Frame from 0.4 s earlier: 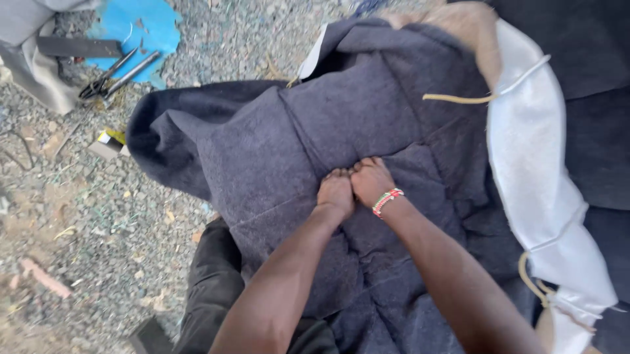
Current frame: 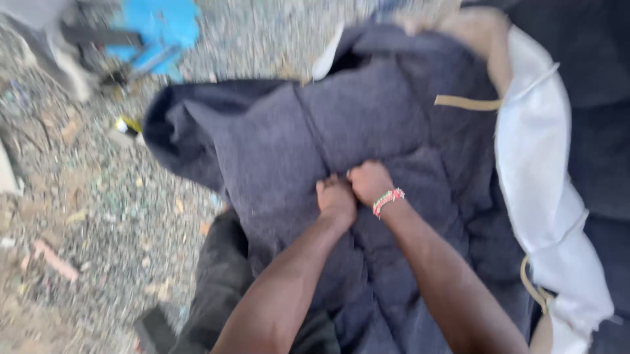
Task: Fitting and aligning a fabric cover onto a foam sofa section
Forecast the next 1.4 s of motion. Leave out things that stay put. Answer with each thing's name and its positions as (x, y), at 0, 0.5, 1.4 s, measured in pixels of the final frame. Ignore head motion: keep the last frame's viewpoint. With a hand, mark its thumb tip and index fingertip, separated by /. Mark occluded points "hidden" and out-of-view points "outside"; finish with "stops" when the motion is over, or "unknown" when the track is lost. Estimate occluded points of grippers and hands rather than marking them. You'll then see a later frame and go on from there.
dark grey quilted fabric sofa cover: (343, 177) (341, 171) (357, 211)
left hand: (345, 192)/(340, 182) (347, 201)/(341, 186) (360, 262)/(355, 230)
right hand: (352, 176)/(355, 178) (338, 182)/(336, 179) (418, 287)/(439, 266)

